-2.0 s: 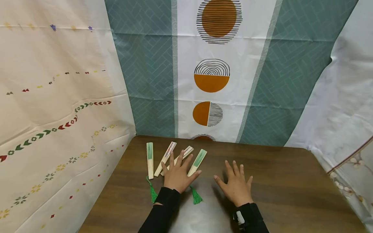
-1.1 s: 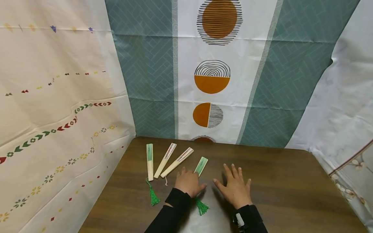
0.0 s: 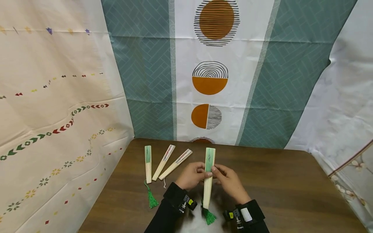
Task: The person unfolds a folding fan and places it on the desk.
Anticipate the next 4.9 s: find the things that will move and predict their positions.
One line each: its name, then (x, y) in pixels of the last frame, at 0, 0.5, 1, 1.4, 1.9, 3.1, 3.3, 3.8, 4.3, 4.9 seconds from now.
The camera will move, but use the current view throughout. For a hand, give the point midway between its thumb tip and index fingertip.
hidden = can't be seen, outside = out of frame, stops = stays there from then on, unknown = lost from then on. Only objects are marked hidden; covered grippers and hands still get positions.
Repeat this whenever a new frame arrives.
green folding fan with tassel: (209, 177) (209, 179) (210, 179) (211, 177) (212, 175) (213, 171) (213, 170) (213, 170) (214, 168) (214, 166)
left hand: (210, 174) (210, 177) (210, 178) (210, 176) (208, 174) (204, 170) (204, 169) (203, 169) (202, 167) (201, 165)
right hand: (210, 167) (209, 173) (211, 174) (214, 175) (216, 174) (222, 173) (223, 173) (224, 173) (227, 172) (229, 171)

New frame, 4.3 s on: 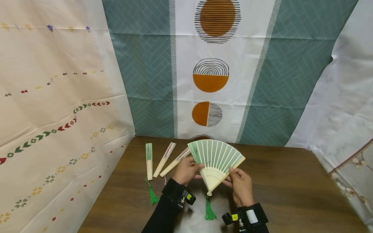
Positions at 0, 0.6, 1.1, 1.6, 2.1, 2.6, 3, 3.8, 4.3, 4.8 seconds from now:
green folding fan with tassel: (214, 165) (215, 164) (215, 162) (216, 159) (216, 158) (216, 156) (217, 155) (217, 153) (218, 151) (220, 146)
left hand: (203, 164) (201, 163) (201, 161) (200, 159) (199, 158) stops
right hand: (227, 169) (229, 169) (230, 168) (231, 169) (233, 169) (234, 169) (236, 169) (238, 167) (240, 168) (244, 168)

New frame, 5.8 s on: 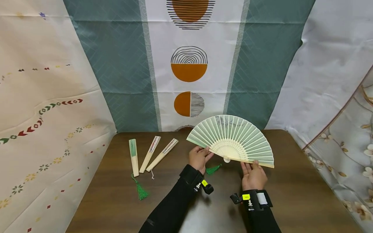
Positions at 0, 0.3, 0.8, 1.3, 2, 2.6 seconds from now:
green folding fan with tassel: (230, 138) (250, 137) (265, 139) (268, 145) stops
left hand: (208, 148) (223, 144) (239, 138) (242, 141) (246, 145) (226, 140)
right hand: (254, 158) (273, 160) (288, 163) (291, 167) (297, 170) (287, 168)

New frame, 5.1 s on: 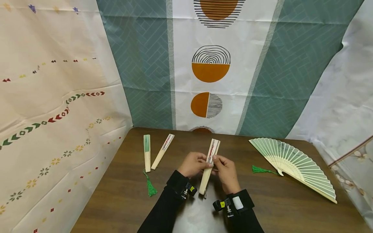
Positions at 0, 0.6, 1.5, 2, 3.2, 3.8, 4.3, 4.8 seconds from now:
white folding fan with red blossoms: (209, 165) (210, 166) (211, 162) (210, 160) (210, 158) (211, 156) stops
left hand: (210, 165) (210, 165) (207, 162) (206, 160) (203, 157) (201, 155) stops
right hand: (210, 157) (211, 158) (214, 157) (216, 156) (219, 157) (222, 156) stops

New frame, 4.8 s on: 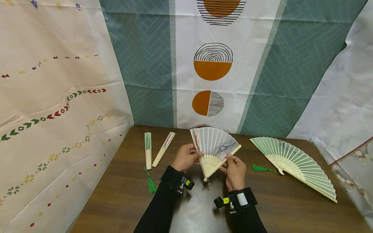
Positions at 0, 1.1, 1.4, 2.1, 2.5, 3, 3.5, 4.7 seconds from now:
white folding fan with red blossoms: (213, 153) (214, 149) (214, 149) (212, 147) (212, 146) (211, 145) (212, 143) (213, 140)
left hand: (201, 152) (199, 150) (199, 149) (198, 148) (197, 147) (197, 146) stops
right hand: (225, 154) (229, 154) (230, 154) (229, 153) (229, 153) (230, 154) (231, 154) (233, 154)

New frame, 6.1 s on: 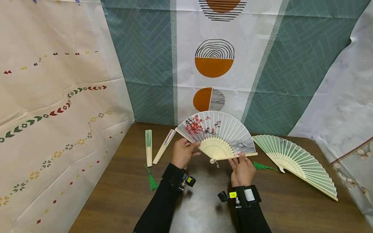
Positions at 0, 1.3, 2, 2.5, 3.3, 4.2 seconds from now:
white folding fan with red blossoms: (216, 136) (218, 134) (221, 133) (223, 134) (243, 150) (260, 175)
left hand: (198, 142) (199, 142) (202, 143) (202, 144) (218, 157) (233, 171)
right hand: (239, 152) (243, 153) (246, 153) (248, 155) (273, 178) (285, 206)

